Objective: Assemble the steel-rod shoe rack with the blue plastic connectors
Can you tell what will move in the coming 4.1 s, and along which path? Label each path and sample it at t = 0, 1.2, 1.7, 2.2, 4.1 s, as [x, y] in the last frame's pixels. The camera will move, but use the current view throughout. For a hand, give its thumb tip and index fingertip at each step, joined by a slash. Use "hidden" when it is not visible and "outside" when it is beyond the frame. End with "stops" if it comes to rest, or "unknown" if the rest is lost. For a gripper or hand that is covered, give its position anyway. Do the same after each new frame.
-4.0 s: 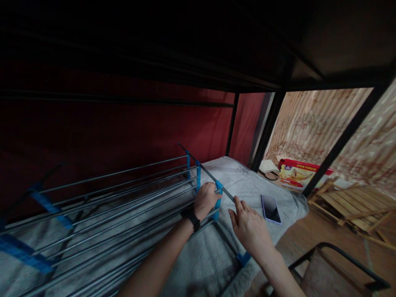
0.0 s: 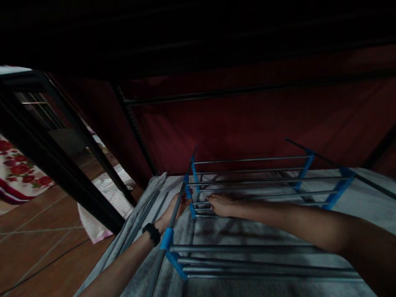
right hand: [212, 208]/[208, 205] [194, 207]/[195, 208] [192, 204]/[194, 205] [192, 203]/[196, 206] [193, 201]/[195, 202]

